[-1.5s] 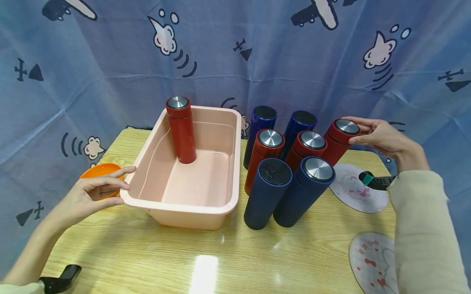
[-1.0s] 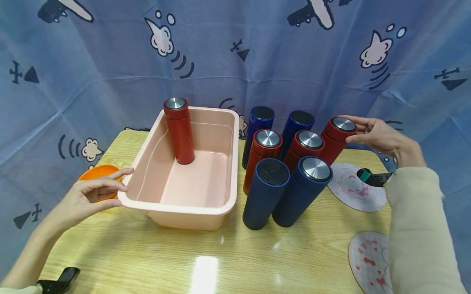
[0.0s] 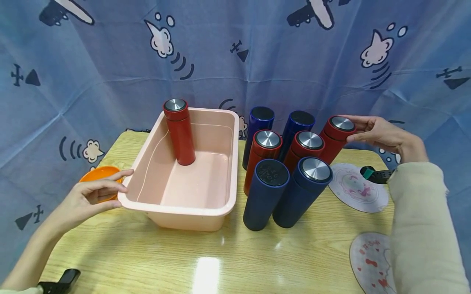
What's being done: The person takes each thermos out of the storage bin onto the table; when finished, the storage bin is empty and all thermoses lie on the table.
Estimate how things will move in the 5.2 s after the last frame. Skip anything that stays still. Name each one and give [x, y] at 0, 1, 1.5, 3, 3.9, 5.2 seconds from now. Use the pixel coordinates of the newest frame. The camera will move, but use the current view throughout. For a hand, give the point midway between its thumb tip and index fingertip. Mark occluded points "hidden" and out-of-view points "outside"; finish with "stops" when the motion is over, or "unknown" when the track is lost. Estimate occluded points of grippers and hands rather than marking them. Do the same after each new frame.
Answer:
right hand: [349, 127] [382, 115] [378, 94] [221, 57] [190, 103] [188, 110]

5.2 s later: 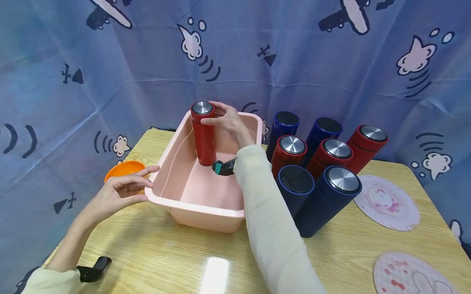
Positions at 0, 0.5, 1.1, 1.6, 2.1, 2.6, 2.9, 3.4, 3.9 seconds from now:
red thermos with steel lid: [205, 136] [206, 136] [206, 136] [205, 136] [208, 133] [209, 126] [212, 122] [219, 122] [233, 122]
right hand: [213, 112] [211, 112] [211, 111] [210, 111] [214, 100] [215, 89] [217, 83] [225, 78] [242, 70]

